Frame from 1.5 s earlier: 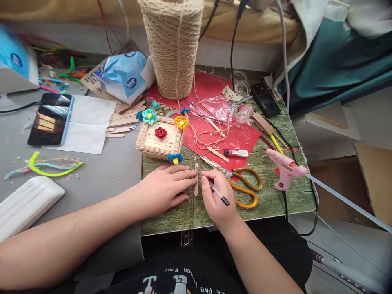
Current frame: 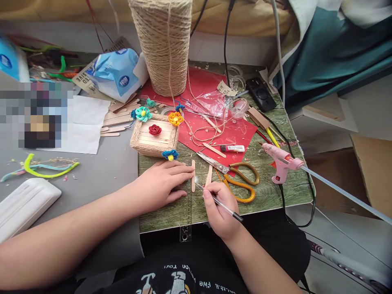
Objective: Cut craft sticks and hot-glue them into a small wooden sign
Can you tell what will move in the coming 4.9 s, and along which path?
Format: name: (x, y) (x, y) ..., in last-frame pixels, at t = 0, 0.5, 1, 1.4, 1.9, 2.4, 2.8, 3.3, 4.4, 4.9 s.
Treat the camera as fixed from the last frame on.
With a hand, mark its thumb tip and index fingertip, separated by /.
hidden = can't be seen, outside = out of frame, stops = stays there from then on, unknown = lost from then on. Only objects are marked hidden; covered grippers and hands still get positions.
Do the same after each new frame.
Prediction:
clear pen with black cap: (219, 203) (217, 202) (216, 202) (216, 202) (219, 202) (220, 202) (219, 202) (206, 215) (209, 210) (194, 217)
wooden craft stick: (193, 176) (194, 176) (194, 176) (194, 176) (193, 176) (193, 176) (193, 176) (193, 176) (206, 180) (205, 178)
left hand: (185, 192)/(195, 176) (186, 191)/(195, 177) (186, 192)/(194, 176) (186, 191)/(194, 176) (186, 192)/(195, 176) (186, 191)/(194, 176) (186, 191)/(195, 175) (186, 192)/(196, 176) (152, 192)/(164, 190) (117, 131)/(119, 132)
right hand: (207, 194)/(205, 194) (203, 194)/(201, 194) (203, 194)/(201, 195) (202, 194)/(201, 195) (206, 192)/(204, 194) (206, 192)/(205, 193) (207, 192)/(206, 194) (198, 205)/(190, 199) (201, 203)/(196, 194) (185, 220)/(177, 211)

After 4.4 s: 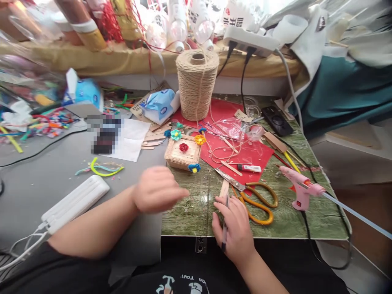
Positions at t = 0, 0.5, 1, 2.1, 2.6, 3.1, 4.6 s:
clear pen with black cap: (225, 222) (210, 226) (214, 229) (226, 227) (221, 223) (220, 211) (228, 212)
wooden craft stick: hidden hidden (143, 141) (213, 199) (210, 196) (209, 191) (209, 190)
left hand: (181, 195)/(190, 194) (154, 145)/(154, 146) (143, 132)/(139, 123) (202, 198)/(206, 195) (199, 198)/(201, 197) (201, 197)/(199, 197) (202, 199)/(211, 191)
right hand: (217, 215)/(213, 205) (202, 229)/(196, 218) (203, 230)/(200, 217) (219, 223)/(211, 216) (215, 218)/(208, 214) (212, 208)/(207, 198) (218, 206)/(215, 195)

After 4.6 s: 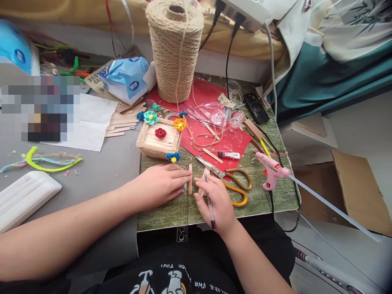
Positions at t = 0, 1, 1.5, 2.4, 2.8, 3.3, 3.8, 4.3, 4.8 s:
clear pen with black cap: (209, 201) (206, 190) (205, 185) (202, 187) stops

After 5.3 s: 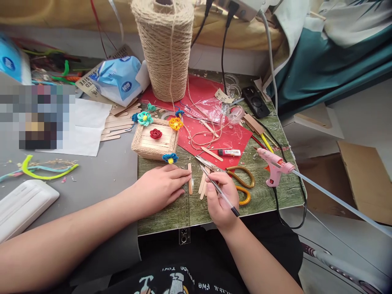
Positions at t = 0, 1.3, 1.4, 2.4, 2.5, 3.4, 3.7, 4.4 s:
clear pen with black cap: (220, 190) (214, 201) (214, 201) (214, 201) (213, 201) (214, 201) (214, 201) (234, 198)
right hand: (210, 186)/(209, 180) (199, 192)/(198, 196) (199, 192)/(198, 196) (199, 192)/(198, 195) (198, 192)/(198, 196) (200, 192)/(199, 196) (200, 192)/(199, 195) (224, 187)/(221, 184)

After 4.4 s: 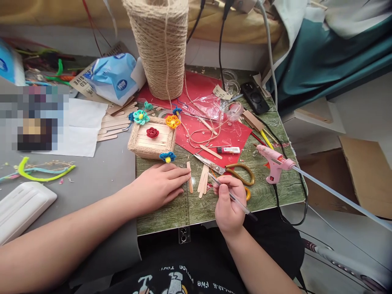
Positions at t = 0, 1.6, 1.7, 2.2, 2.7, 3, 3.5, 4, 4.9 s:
clear pen with black cap: (233, 196) (227, 198) (229, 199) (197, 208) (207, 206) (202, 220) (206, 187) (200, 200) (198, 193)
wooden craft stick: hidden hidden hidden hidden (118, 146) (186, 203) (189, 181) (189, 179) (187, 178)
left hand: (182, 189)/(192, 178) (123, 145)/(122, 147) (107, 134)/(107, 134) unknown
right hand: (223, 185)/(219, 182) (217, 188)/(211, 184) (217, 187)/(211, 183) (190, 201)/(181, 196) (196, 198)/(193, 187) (191, 212)/(186, 210) (193, 186)/(197, 176) (195, 196)/(187, 193) (189, 195)/(185, 182)

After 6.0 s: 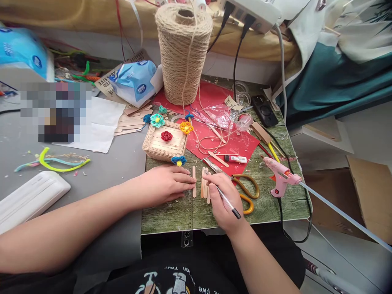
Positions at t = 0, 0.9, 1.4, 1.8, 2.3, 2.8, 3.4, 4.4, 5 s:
clear pen with black cap: (223, 196) (211, 187) (211, 187) (210, 188) (216, 188) (228, 208) (217, 206) (217, 205) (234, 213)
left hand: (183, 195)/(196, 189) (182, 195)/(194, 189) (183, 195)/(194, 189) (183, 194)/(194, 188) (183, 195)/(195, 188) (184, 193)/(199, 180) (184, 193)/(197, 182) (183, 193)/(196, 182) (183, 195)/(192, 190)
right hand: (209, 186)/(202, 177) (201, 181)/(199, 175) (201, 182)/(200, 176) (200, 181)/(199, 176) (205, 182)/(204, 176) (213, 198)/(211, 197) (204, 199)/(201, 197) (204, 198)/(203, 197) (223, 197)/(219, 192)

